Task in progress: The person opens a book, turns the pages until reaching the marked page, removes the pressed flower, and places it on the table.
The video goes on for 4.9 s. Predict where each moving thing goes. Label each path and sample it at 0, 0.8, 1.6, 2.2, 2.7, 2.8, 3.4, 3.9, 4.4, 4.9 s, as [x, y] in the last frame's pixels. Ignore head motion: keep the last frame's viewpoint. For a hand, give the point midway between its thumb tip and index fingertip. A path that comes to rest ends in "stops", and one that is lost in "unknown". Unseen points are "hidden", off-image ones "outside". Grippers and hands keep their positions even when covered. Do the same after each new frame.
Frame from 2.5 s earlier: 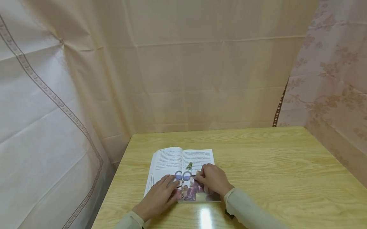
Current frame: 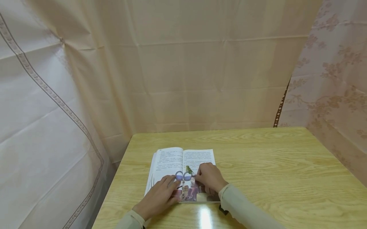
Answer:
pressed flower sprig: [189, 170] [193, 167] [203, 165] [207, 163] [214, 163] [216, 163] [226, 163] [237, 166] [242, 168] [244, 169]
right hand: [201, 179] [202, 175] [214, 173] [220, 172] [226, 171] [228, 171] [237, 172] [247, 175] [253, 177] [256, 179]

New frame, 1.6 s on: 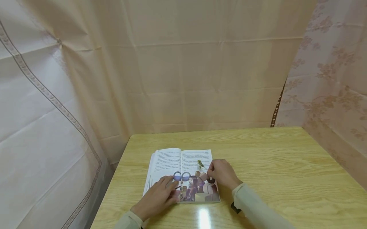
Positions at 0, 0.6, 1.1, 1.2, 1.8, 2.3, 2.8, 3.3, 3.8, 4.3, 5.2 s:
pressed flower sprig: [201, 165] [206, 164] [212, 163] [214, 163] [224, 163] [235, 165] [240, 167] stops
right hand: [213, 173] [218, 172] [224, 171] [226, 171] [235, 172] [245, 175] [250, 176] [254, 179] [253, 177] [251, 175] [243, 174]

